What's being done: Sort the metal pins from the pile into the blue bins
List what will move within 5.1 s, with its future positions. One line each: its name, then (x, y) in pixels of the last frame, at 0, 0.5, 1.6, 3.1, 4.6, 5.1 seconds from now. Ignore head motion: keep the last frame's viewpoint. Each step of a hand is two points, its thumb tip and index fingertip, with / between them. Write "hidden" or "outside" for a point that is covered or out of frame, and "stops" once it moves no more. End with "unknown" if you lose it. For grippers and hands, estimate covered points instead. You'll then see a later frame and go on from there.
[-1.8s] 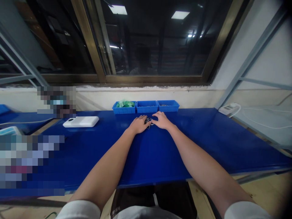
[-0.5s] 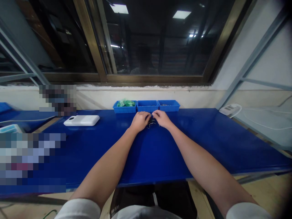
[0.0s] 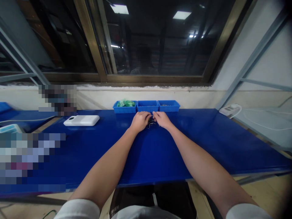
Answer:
thin metal pin: (152, 115) (152, 114) (156, 105) hidden hidden hidden
left hand: (151, 116)/(152, 116) (150, 115)/(151, 116) (148, 118)/(148, 116) (156, 126)/(150, 116) (149, 115)/(150, 115) (148, 115)/(149, 116)
right hand: (153, 112)/(154, 119) (153, 116)/(153, 114) (158, 108)/(155, 105) (153, 117)/(152, 117) (154, 116)/(153, 117) (154, 115)/(153, 114)

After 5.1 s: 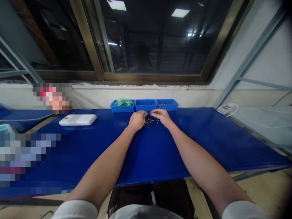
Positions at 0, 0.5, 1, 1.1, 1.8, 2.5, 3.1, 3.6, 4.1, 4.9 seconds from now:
thin metal pin: (149, 114) (153, 113) (160, 104) (160, 104) hidden hidden hidden hidden hidden hidden
thin metal pin: hidden hidden hidden hidden hidden hidden hidden (150, 114) (149, 114) (154, 110)
left hand: (146, 114)/(147, 115) (144, 114)/(146, 114) (137, 116)/(138, 116) (137, 115)/(137, 115) (146, 116)/(144, 113) (152, 124)/(148, 115) (153, 121)/(151, 115) (148, 115)/(148, 117) (146, 114)/(146, 116) (145, 114)/(144, 110)
right hand: (152, 114)/(151, 113) (156, 114)/(155, 114) (160, 112)/(160, 106) (160, 112)/(160, 105) (156, 114)/(160, 103) (150, 116)/(154, 118) (151, 111)/(154, 118) (152, 112)/(154, 116) (150, 114)/(151, 114) (159, 110)/(157, 110)

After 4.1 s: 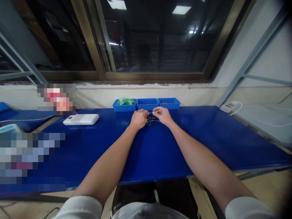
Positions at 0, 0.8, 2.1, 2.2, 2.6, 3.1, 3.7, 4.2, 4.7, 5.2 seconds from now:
blue plastic bin of metal pins: (169, 103) (169, 103) (174, 105) (174, 106) (174, 106) (174, 108) (172, 107) (168, 104) stops
thin metal pin: (151, 113) (156, 109) hidden hidden hidden hidden hidden hidden hidden hidden
left hand: (148, 113)/(148, 115) (147, 113)/(146, 109) (147, 115)/(144, 113) (147, 115)/(145, 113) (148, 116)/(146, 114) (148, 117)/(146, 115) (150, 117)/(146, 114) (151, 118)/(147, 114) (155, 126)/(151, 116) (155, 124)/(152, 115)
right hand: (152, 113)/(153, 112) (161, 109)/(159, 109) (176, 112)/(175, 113) (176, 113)/(175, 113) (176, 114)/(176, 116) (178, 116)/(178, 120) (176, 112)/(175, 111) (170, 106)/(170, 106) (152, 120)/(152, 117) (151, 119)/(152, 120)

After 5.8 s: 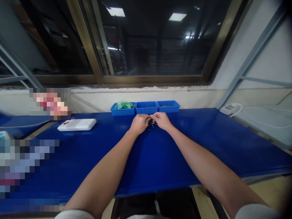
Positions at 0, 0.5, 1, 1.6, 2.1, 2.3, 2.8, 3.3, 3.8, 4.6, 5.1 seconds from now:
thin metal pin: (150, 116) (151, 115) (151, 116) (160, 104) hidden hidden hidden hidden hidden hidden hidden
thin metal pin: hidden hidden hidden hidden hidden hidden (152, 119) (152, 116) (151, 115) (155, 111) hidden
left hand: (150, 118)/(150, 120) (148, 117)/(149, 116) (148, 117)/(150, 117) (146, 117)/(144, 111) (154, 129)/(150, 118) (154, 128)/(150, 119) (154, 126)/(149, 117) (149, 118)/(151, 117) (148, 116)/(149, 116) (146, 117)/(146, 112) (147, 119)/(147, 115)
right hand: (151, 116)/(152, 119) (152, 116)/(152, 115) (154, 116)/(153, 115) (162, 112)/(162, 105) (154, 119)/(153, 116) (153, 124)/(154, 121) (152, 120)/(153, 122) (154, 113)/(156, 122) (153, 114)/(154, 121) (158, 112)/(157, 109) (159, 113)/(163, 103)

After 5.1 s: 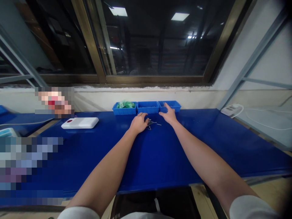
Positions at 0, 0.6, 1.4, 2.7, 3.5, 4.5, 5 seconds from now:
thin metal pin: hidden hidden (152, 121) (152, 116) (154, 106) hidden hidden
left hand: (148, 119)/(148, 114) (155, 126)/(151, 118) (153, 125)/(152, 116) (151, 118)/(152, 118) (148, 115)/(146, 108) (155, 128)/(149, 118) (154, 127)/(147, 117)
right hand: (160, 113)/(164, 103) (152, 121)/(151, 119) (152, 122)/(152, 122) (154, 113)/(154, 119) (152, 115)/(154, 106) (158, 126)/(158, 120) (158, 122)/(156, 121)

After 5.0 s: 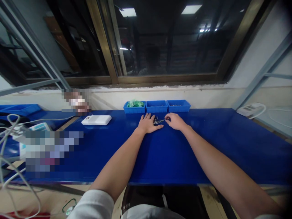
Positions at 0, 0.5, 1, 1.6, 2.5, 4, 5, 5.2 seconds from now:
thin metal pin: (164, 120) (163, 121) (161, 117) (160, 116) (160, 112) hidden hidden hidden
left hand: (163, 126)/(155, 116) (162, 127)/(156, 117) (161, 119)/(161, 119) (159, 117)/(160, 117) (154, 114)/(155, 112) (164, 126)/(157, 116) (161, 121)/(157, 115) (157, 117)/(158, 117)
right hand: (167, 121)/(165, 120) (164, 120)/(165, 121) (161, 117)/(160, 120) (162, 116)/(160, 117) (164, 115)/(162, 111) (165, 127)/(167, 124) (162, 118)/(161, 117) (160, 117)/(158, 117)

